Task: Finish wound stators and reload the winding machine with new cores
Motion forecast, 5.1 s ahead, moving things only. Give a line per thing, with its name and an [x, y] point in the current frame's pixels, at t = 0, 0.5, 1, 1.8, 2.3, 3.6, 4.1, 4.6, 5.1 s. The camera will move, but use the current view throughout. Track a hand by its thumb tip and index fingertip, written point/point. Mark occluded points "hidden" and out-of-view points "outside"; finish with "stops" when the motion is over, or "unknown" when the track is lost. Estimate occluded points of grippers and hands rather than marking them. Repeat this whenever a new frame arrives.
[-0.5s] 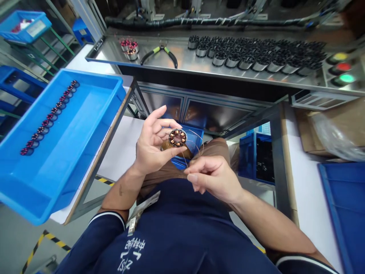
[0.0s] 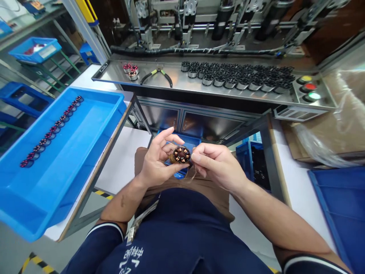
copper-wound stator: [181, 155] [180, 153] [181, 158] [180, 161] [183, 162] [179, 162] [181, 163] [187, 166] [187, 164]
left hand: [190, 168]/[173, 128] [183, 166]/[171, 133] [181, 172]/[183, 148] [187, 167]/[183, 151] [189, 168]/[187, 151] [186, 168]/[187, 149] [190, 171]/[188, 150] [193, 178]/[196, 160] [200, 177]/[191, 152]
right hand: [189, 153]/[195, 164] [199, 167]/[202, 155] [189, 159]/[197, 167] [194, 152]/[194, 160] [195, 153]/[197, 160] [193, 163]/[195, 163] [192, 174]/[197, 165] [191, 177]/[191, 178] [197, 168]/[195, 169]

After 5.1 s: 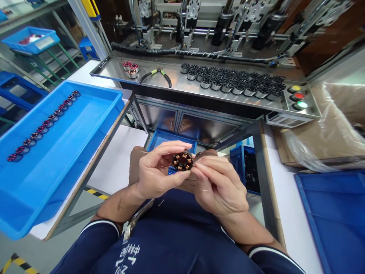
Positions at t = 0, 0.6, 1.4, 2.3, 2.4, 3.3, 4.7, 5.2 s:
copper-wound stator: [182, 161] [183, 159] [183, 163] [186, 164] [185, 164] [188, 164] [195, 160] [191, 165]
left hand: [194, 176]/[187, 150] [181, 166]/[186, 154] [159, 162]/[165, 149] [193, 181]/[186, 154] [193, 180]/[186, 153] [181, 161]/[191, 160] [191, 158]/[200, 165] [187, 147]/[203, 175]
right hand: [192, 167]/[190, 167] [193, 158]/[192, 164] [193, 160]/[194, 166] [193, 156]/[192, 167] [192, 155]/[192, 166] [196, 163]/[195, 166] [207, 159]/[204, 165] [209, 159]/[204, 166]

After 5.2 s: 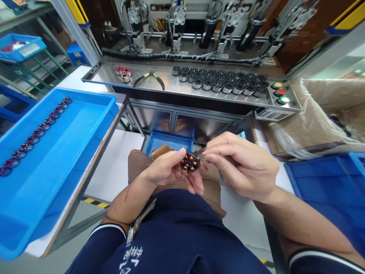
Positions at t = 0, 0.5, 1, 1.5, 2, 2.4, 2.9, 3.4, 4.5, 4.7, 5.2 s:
copper-wound stator: [190, 162] [190, 160] [196, 159] [187, 145] [192, 153] [194, 154] [188, 153] [185, 153] [118, 149] [124, 153] [155, 148]
green and black cutting pliers: [151, 75] [151, 75] [151, 75] [151, 75] [151, 75] [151, 75] [151, 75] [151, 75] [176, 75] [184, 76] [185, 188]
left hand: [185, 145]/[202, 171] [180, 139]/[202, 173] [194, 171]/[190, 143] [191, 157]/[186, 139] [193, 170]/[191, 136] [193, 166]/[191, 144] [190, 163]/[191, 142] [188, 160]/[192, 146] [124, 154]/[117, 140] [125, 153]/[124, 143] [157, 146]/[155, 137]
right hand: [206, 155]/[202, 162] [207, 156]/[206, 167] [211, 147]/[210, 160] [194, 155]/[194, 166] [203, 153]/[185, 158] [192, 160]/[197, 147] [199, 155]/[201, 162] [211, 155]/[215, 152] unknown

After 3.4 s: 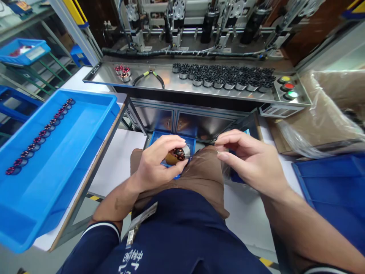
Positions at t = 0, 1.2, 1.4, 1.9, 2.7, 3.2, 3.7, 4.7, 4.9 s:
copper-wound stator: [182, 152] [115, 149] [120, 154] [151, 148] [156, 137] [156, 141] [154, 145] [158, 149] [158, 148]
green and black cutting pliers: [150, 73] [170, 73] [176, 73] [184, 188] [175, 154] [177, 152] [175, 162] [173, 159] [176, 155]
left hand: [186, 160]/[189, 145] [121, 154]/[114, 141] [121, 153]/[121, 143] [153, 145]/[152, 137] [161, 144]/[156, 128] [159, 145]/[156, 132] [156, 146]/[156, 138] [159, 151]/[159, 142] [159, 152]/[159, 143]

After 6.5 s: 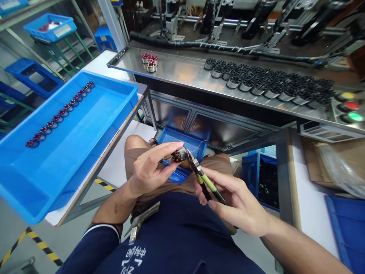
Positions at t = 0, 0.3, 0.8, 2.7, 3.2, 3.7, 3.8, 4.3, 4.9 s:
copper-wound stator: [179, 155] [180, 153] [173, 146] [9, 157] [24, 152] stops
green and black cutting pliers: [200, 173] [206, 163] [208, 153] hidden [175, 67] [174, 63] stops
copper-wound stator: [152, 66] [152, 66] [152, 66] [152, 66] [152, 66] [152, 66] [152, 66] [146, 65] [180, 152]
left hand: [179, 161]/[179, 145] [178, 158]/[184, 145] [177, 158]/[170, 131] [13, 138]/[6, 141] [65, 129]/[59, 128] [106, 67]/[102, 67] [129, 65]/[125, 60] [153, 68]/[141, 45] [180, 158]/[160, 133]
right hand: [205, 198]/[187, 165] [206, 183]/[195, 155] [206, 169]/[199, 147] unknown

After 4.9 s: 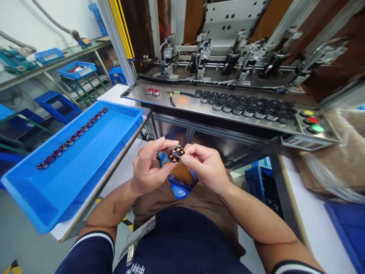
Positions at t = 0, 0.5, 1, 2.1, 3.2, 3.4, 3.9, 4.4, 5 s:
copper-wound stator: [176, 154] [189, 167] [186, 162] [187, 166] [186, 171] [185, 170] [184, 170] [182, 168] [183, 171]
left hand: [177, 161]/[161, 138] [198, 179]/[183, 141] [195, 175]/[180, 140] [189, 178]/[183, 151] [193, 177]/[189, 160] [192, 175]/[188, 159] [192, 177]/[188, 160] [191, 177]/[186, 159] [191, 178]/[190, 160]
right hand: [179, 158]/[183, 162] [216, 202]/[218, 201] [185, 191]/[186, 193] [196, 180]/[205, 172] [191, 169]/[195, 172] [196, 162]/[196, 169] [199, 159]/[197, 162] [192, 168]/[194, 174] [195, 173]/[194, 174]

